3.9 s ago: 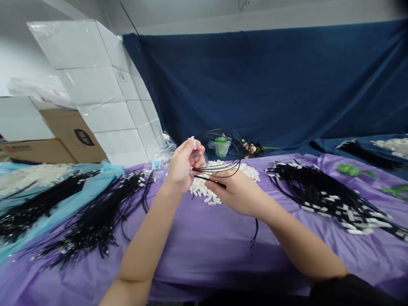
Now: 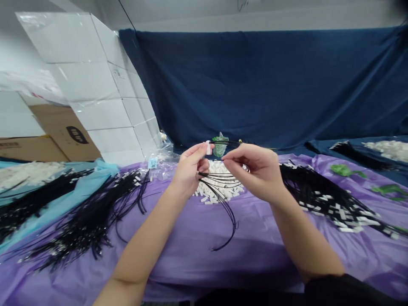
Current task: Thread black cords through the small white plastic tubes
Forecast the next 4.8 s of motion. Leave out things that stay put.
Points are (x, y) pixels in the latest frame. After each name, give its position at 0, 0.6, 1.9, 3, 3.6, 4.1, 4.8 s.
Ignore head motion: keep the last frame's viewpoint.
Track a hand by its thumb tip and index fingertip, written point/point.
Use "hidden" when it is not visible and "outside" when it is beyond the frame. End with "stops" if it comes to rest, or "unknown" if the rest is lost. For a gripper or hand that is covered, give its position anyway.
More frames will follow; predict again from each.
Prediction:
bundle of looped black cords: (219, 176) (220, 178) (218, 181) (213, 167) (213, 168) (217, 171) (223, 170)
small white plastic tube: (208, 148) (210, 150) (211, 151) (192, 141) (196, 143) (201, 145) (203, 146)
left hand: (210, 142)/(212, 149) (212, 145)/(214, 152) (213, 146)/(216, 154) (194, 133)/(196, 139) (198, 135)/(201, 141) (204, 139)/(204, 143) (205, 139)/(206, 145)
right hand: (228, 161)/(225, 165) (229, 157)/(227, 163) (223, 159)/(219, 165) (213, 183)/(213, 184) (215, 178)/(214, 181) (214, 171)/(211, 172) (301, 110)/(279, 116)

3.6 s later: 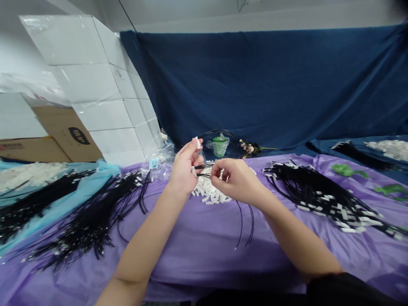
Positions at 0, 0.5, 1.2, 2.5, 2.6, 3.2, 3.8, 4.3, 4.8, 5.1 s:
bundle of looped black cords: (214, 168) (218, 171) (224, 170) (221, 179) (221, 179) (220, 181) (220, 182) (211, 167) (210, 165) (206, 162)
small white plastic tube: (197, 143) (202, 145) (204, 146) (214, 152) (214, 152) (215, 152) (214, 151) (192, 140) stops
left hand: (199, 135)/(202, 141) (204, 139)/(205, 144) (206, 139)/(206, 145) (217, 147)/(216, 156) (217, 147)/(216, 156) (218, 148)/(218, 155) (216, 147)/(217, 154) (191, 134)/(197, 141) (192, 137)/(199, 140) (193, 138)/(199, 139)
right hand: (216, 178)/(215, 181) (214, 171)/(212, 172) (301, 110)/(280, 116) (231, 164)/(226, 171) (231, 164)/(226, 172) (230, 161)/(226, 169) (228, 160)/(225, 165) (229, 182)/(232, 186) (220, 184)/(220, 189) (225, 182)/(222, 182)

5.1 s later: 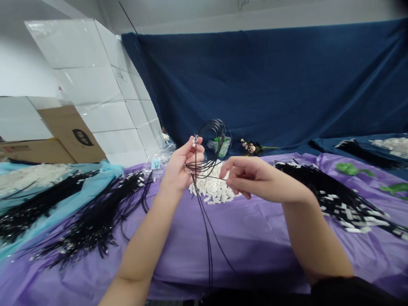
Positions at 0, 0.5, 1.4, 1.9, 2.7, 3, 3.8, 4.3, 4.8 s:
bundle of looped black cords: (207, 162) (213, 165) (221, 179) (221, 180) (221, 184) (221, 183) (214, 166) (216, 166) (219, 166)
small white plastic tube: (194, 140) (193, 141) (209, 151) (210, 152) (216, 154) (214, 152) (193, 143) stops
left hand: (194, 138)/(200, 139) (193, 136)/(198, 142) (210, 146)/(211, 152) (211, 147)/(212, 154) (218, 149)/(219, 157) (217, 146)/(218, 154) (193, 139)/(197, 143) stops
right hand: (226, 182)/(223, 182) (294, 218)/(283, 221) (234, 161)/(231, 169) (235, 160)/(230, 168) (228, 162)/(224, 171) (227, 160)/(223, 164) (219, 177)/(218, 183) (223, 167)/(215, 172) (269, 125)/(256, 128)

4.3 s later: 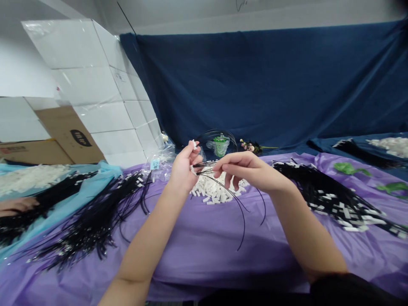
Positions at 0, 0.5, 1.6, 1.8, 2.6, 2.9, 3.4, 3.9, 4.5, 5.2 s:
bundle of looped black cords: (215, 167) (218, 166) (220, 176) (220, 177) (220, 177) (220, 176) (220, 177) (221, 177) (222, 179) (222, 181)
small white plastic tube: (194, 144) (194, 144) (207, 147) (207, 147) (207, 147) (208, 147) (208, 148) (209, 148) (211, 150) (213, 150)
left hand: (193, 140)/(198, 144) (193, 140)/(198, 144) (207, 143)/(207, 149) (208, 144)/(207, 148) (209, 144)/(208, 150) (209, 144)/(208, 150) (211, 145)/(210, 151) (211, 145)/(210, 152) (213, 145)/(212, 151) (216, 148)/(215, 153)
right hand: (222, 167)/(214, 172) (267, 125)/(254, 128) (223, 165)/(225, 172) (224, 166)/(226, 172) (228, 164)/(229, 172) (228, 164)/(229, 172) (229, 163)/(230, 168) (231, 164)/(230, 170) (227, 162)/(228, 167) (226, 162)/(228, 169)

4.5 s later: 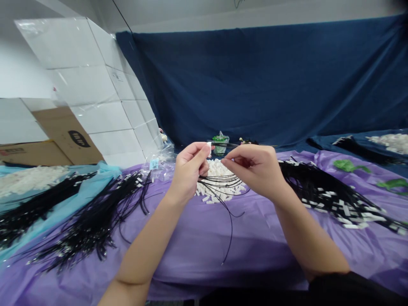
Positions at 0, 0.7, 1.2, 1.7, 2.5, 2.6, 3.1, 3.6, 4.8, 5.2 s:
bundle of looped black cords: (220, 178) (220, 180) (220, 180) (202, 160) (182, 150) (182, 150) (200, 154) (183, 149) (176, 149) (176, 149)
small white plastic tube: (209, 149) (211, 149) (212, 150) (175, 135) (170, 132) stops
left hand: (211, 144)/(210, 150) (214, 147)/(213, 152) (215, 147)/(214, 153) (177, 125)/(181, 135) (167, 127)/(175, 130) (168, 127)/(175, 130) (169, 129)/(178, 134) (169, 131)/(177, 131) stops
right hand: (226, 161)/(227, 167) (224, 161)/(226, 168) (222, 162)/(225, 168) (224, 167)/(230, 174) (213, 180)/(215, 186) (214, 173)/(217, 179) (205, 220)/(199, 210) (193, 222)/(201, 206) (248, 187)/(246, 146) (248, 191)/(240, 145)

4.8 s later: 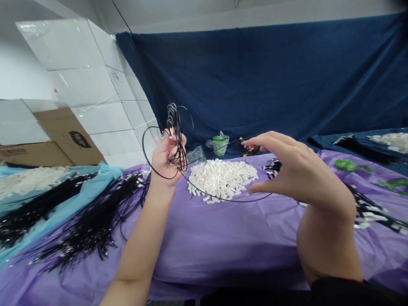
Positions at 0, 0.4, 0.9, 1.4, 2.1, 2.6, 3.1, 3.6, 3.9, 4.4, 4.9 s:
bundle of looped black cords: (176, 149) (176, 149) (207, 159) (226, 173) (224, 174) (221, 178) (208, 163) (196, 149) (201, 151) (224, 165) (223, 174)
small white plastic tube: (171, 132) (171, 133) (184, 138) (209, 148) (209, 149) (212, 150) (187, 137) (172, 134) (179, 136) (206, 146) (212, 150)
left hand: (168, 129)/(174, 132) (167, 130)/(175, 132) (183, 133)/(188, 138) (211, 143)/(209, 149) (211, 144)/(212, 150) (214, 146)/(217, 152) (188, 130)/(192, 137) (172, 127)/(175, 133) (182, 130)/(183, 135) (206, 142)/(207, 149) (213, 148)/(213, 151)
right hand: (248, 187)/(246, 146) (248, 191)/(239, 145) (276, 208)/(256, 217) (255, 174)/(240, 159) (236, 158)/(234, 166) (226, 158)/(224, 165) (219, 164)/(216, 157) (218, 179)/(215, 176) (269, 153)/(264, 151) (246, 163)/(249, 157) (229, 160)/(228, 164)

